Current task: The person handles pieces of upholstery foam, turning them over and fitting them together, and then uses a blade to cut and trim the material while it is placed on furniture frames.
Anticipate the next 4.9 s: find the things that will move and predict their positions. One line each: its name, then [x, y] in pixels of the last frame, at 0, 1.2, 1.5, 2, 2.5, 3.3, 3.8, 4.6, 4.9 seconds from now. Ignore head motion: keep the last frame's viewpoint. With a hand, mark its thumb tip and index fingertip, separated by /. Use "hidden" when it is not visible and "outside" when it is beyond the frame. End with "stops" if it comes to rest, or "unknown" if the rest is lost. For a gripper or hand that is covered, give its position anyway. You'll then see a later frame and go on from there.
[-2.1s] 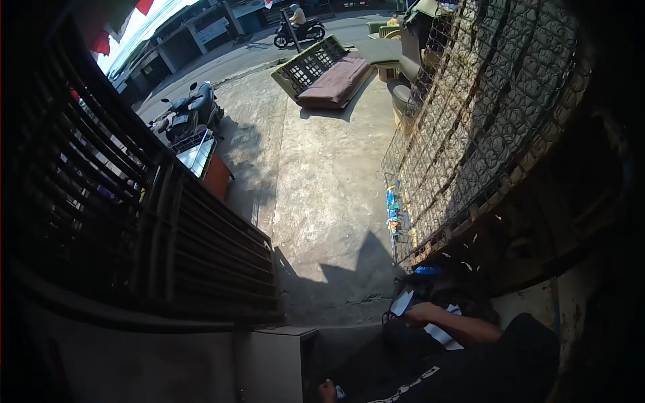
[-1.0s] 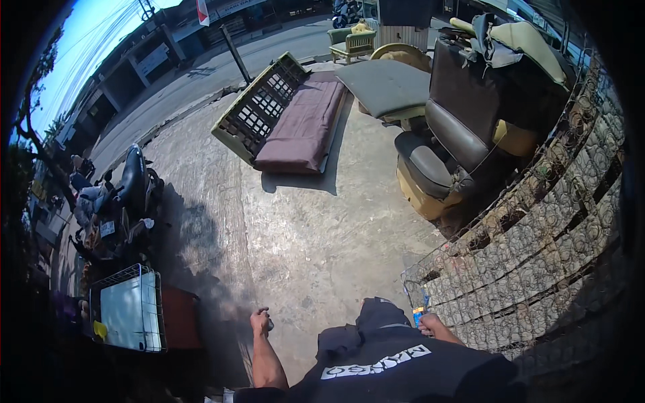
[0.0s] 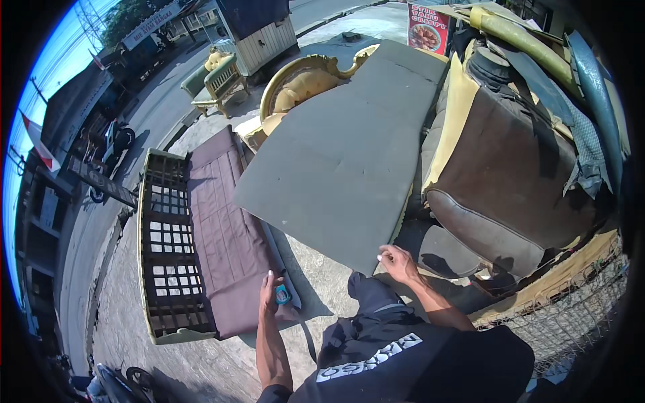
large cream foam pad with grey top: [338, 161] [316, 90] [320, 96] [235, 15] [42, 209] [169, 322] [139, 311] [118, 306] [123, 317]
green foam sheet with black fabric strip: hidden [344, 146] [337, 156] [240, 69] [63, 199] [204, 341] [211, 327] [208, 328] [225, 342]
blue and pink tape measure: [282, 294] [219, 177] [195, 187] [157, 206] outside [232, 338] [242, 342] [265, 330] [272, 353]
left hand: [273, 269]/[273, 270] [210, 156]/[223, 147] [212, 157]/[223, 149] [142, 195]/[146, 188] outside [200, 341]/[204, 327] [211, 341]/[213, 329] [232, 329]/[233, 319] [241, 352]/[234, 344]
right hand: [380, 258]/[382, 249] [380, 160]/[393, 152] [396, 128]/[391, 104] [306, 8]/[299, 2] unknown

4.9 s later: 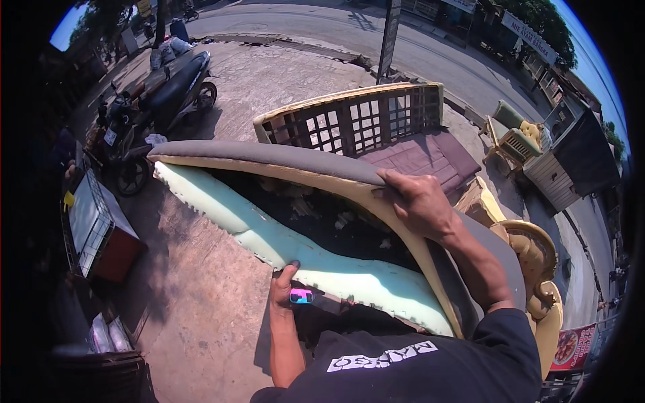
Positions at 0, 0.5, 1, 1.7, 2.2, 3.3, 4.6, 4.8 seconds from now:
large cream foam pad with grey top: [368, 181] [390, 242] [378, 234] [425, 107] [472, 126] [437, 242] [442, 181] [448, 192]
green foam sheet with black fabric strip: [302, 242] [302, 281] [300, 270] [384, 127] [424, 127] [370, 248] [420, 229] [425, 257]
blue and pink tape measure: [300, 296] [295, 305] [298, 300] [316, 306] [320, 305] hidden hidden hidden
left hand: [295, 263]/[300, 250] [281, 275]/[289, 270] [286, 268]/[294, 263] [306, 275]/[313, 265] [319, 274]/[325, 267] [376, 263]/[393, 254] [377, 257]/[371, 226] [433, 250]/[442, 217]
right hand: [380, 192]/[378, 175] [329, 254]/[331, 244] [332, 252]/[332, 241] [466, 127]/[458, 121] [501, 145]/[495, 136] [405, 282]/[420, 243] [468, 182]/[475, 177] [455, 198]/[464, 192]

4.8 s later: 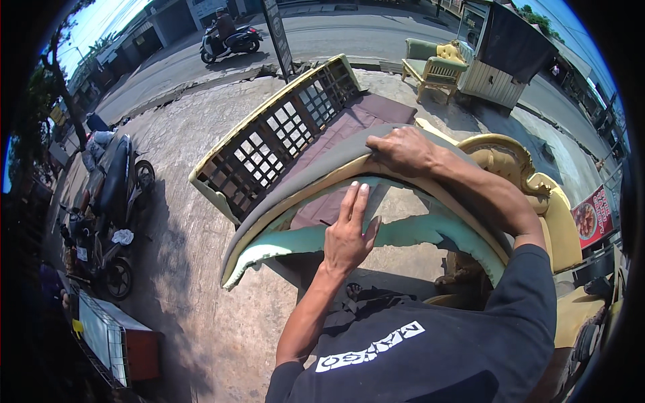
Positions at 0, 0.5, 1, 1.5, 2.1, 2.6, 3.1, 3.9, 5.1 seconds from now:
large cream foam pad with grey top: [363, 159] [368, 161] [393, 192] [395, 163] [374, 149] [415, 171] [444, 154] [465, 155] [391, 114]
green foam sheet with black fabric strip: [373, 230] [361, 226] [355, 265] [367, 212] [355, 177] [373, 194] [387, 202] [394, 182] [324, 167]
left hand: [376, 220]/[364, 186] [381, 214]/[384, 208] [342, 226]/[345, 214] [314, 201]/[314, 187] [403, 202]/[417, 179] [380, 202]/[392, 176] [405, 234]/[416, 227] [405, 182]/[411, 170] [397, 214]/[379, 222]
right hand: [372, 161]/[380, 149] [376, 144]/[378, 140] [406, 230]/[388, 194] [438, 170]/[426, 154] [356, 151]/[360, 135] [464, 194]/[461, 175] [462, 131]/[455, 121] [489, 173]/[472, 154] [395, 148]/[426, 134]

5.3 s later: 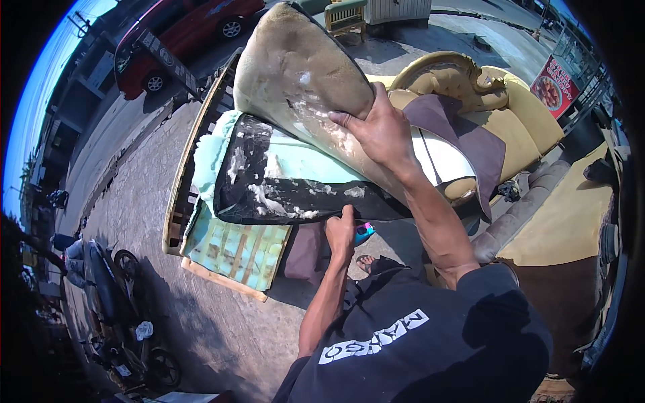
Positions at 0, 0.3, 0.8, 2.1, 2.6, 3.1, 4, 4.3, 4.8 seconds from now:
large cream foam pad with grey top: [307, 91] [305, 96] [342, 86] [372, 73] [413, 95] [390, 93] [394, 94] [437, 85] [449, 111]
green foam sheet with black fabric strip: [277, 186] [284, 185] [297, 190] [312, 140] [330, 147] [333, 143] [313, 173] [336, 157] [365, 146]
left hand: [352, 197]/[357, 222] [382, 188]/[390, 200] [366, 204]/[370, 213] [424, 211]/[429, 204] [349, 255]/[357, 241] [424, 248]/[436, 211] [330, 255]/[353, 230] [292, 276]/[308, 259] [402, 199]/[413, 161]
right hand: [330, 119]/[362, 93] [331, 115]/[359, 81] [404, 120]/[430, 90] [402, 89]/[407, 74] [456, 89]/[450, 84] [413, 133]/[422, 108] [461, 105]/[463, 93] [505, 105]/[510, 92] [478, 132]/[486, 115]

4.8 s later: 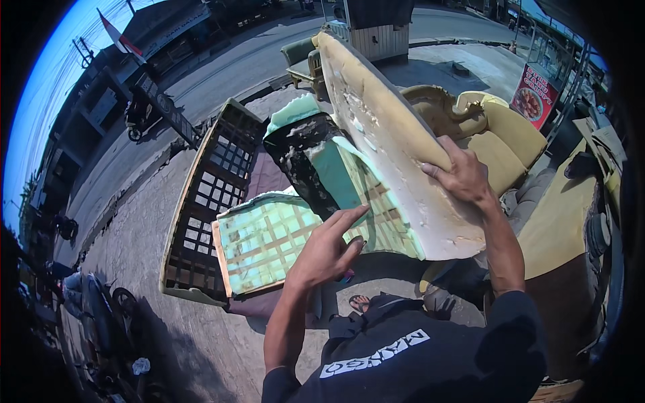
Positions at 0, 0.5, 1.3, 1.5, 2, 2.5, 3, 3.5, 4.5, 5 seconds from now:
large cream foam pad with grey top: [395, 151] [419, 164] [449, 130] [447, 132] [443, 128] [441, 140] [444, 148] [445, 146] [454, 136] [454, 136]
green foam sheet with black fabric strip: [317, 196] [331, 207] [371, 179] [391, 171] [384, 159] [385, 166] [379, 170] [377, 169] [387, 157] [382, 168]
blue and pink tape measure: [348, 275] hidden hidden hidden hidden hidden hidden hidden [479, 186] [470, 196]
left hand: [355, 242]/[363, 205] [375, 226]/[371, 193] [418, 167]/[415, 153] [427, 160]/[425, 154] [429, 175]/[430, 170] [442, 196]/[447, 178] [428, 213]/[437, 205] [424, 225]/[436, 222] [454, 227]/[460, 209] [443, 235]/[449, 228]
right hand: [426, 166]/[435, 146] [467, 213]/[475, 199] [491, 134]/[494, 124] [484, 140]/[486, 136] [457, 151]/[466, 139] [446, 156]/[457, 148] [451, 168]/[459, 160] [449, 169]/[457, 161] [485, 187]/[475, 186] [478, 195]/[468, 194]

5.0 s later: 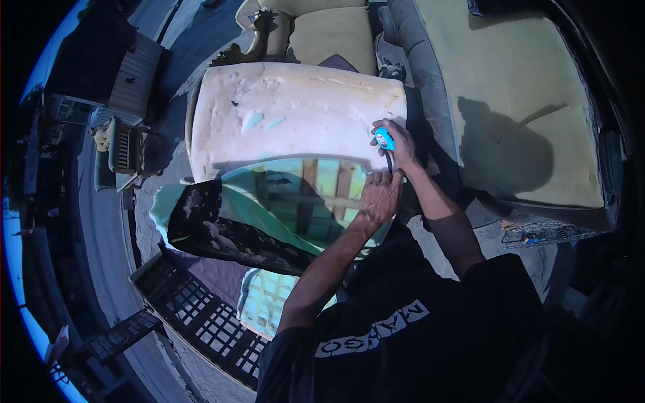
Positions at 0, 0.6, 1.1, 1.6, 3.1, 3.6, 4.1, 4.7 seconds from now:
large cream foam pad with grey top: [297, 116] [297, 116] [291, 132] [285, 127] [284, 145] [281, 156] [283, 165] [277, 151]
green foam sheet with black fabric strip: [277, 217] [263, 217] [269, 241] [266, 241] [300, 268] [293, 268] [311, 266] [304, 271]
blue and pink tape measure: [384, 139] [368, 137] [348, 145] [343, 156] [284, 181] [287, 179] [284, 179] [266, 233]
left hand: [396, 195]/[394, 182] [374, 194]/[363, 179] [342, 222]/[337, 217] [339, 232]/[325, 193] [292, 250]/[290, 249] [291, 209]/[259, 211] [299, 248]/[289, 248] [297, 215]/[283, 212]
right hand: [386, 119]/[373, 126] [366, 123]/[360, 128] [340, 147]/[344, 136] [336, 157]/[334, 149] [284, 188]/[271, 186] [286, 182]/[273, 181] [283, 181]/[271, 179] [267, 239]/[256, 236]

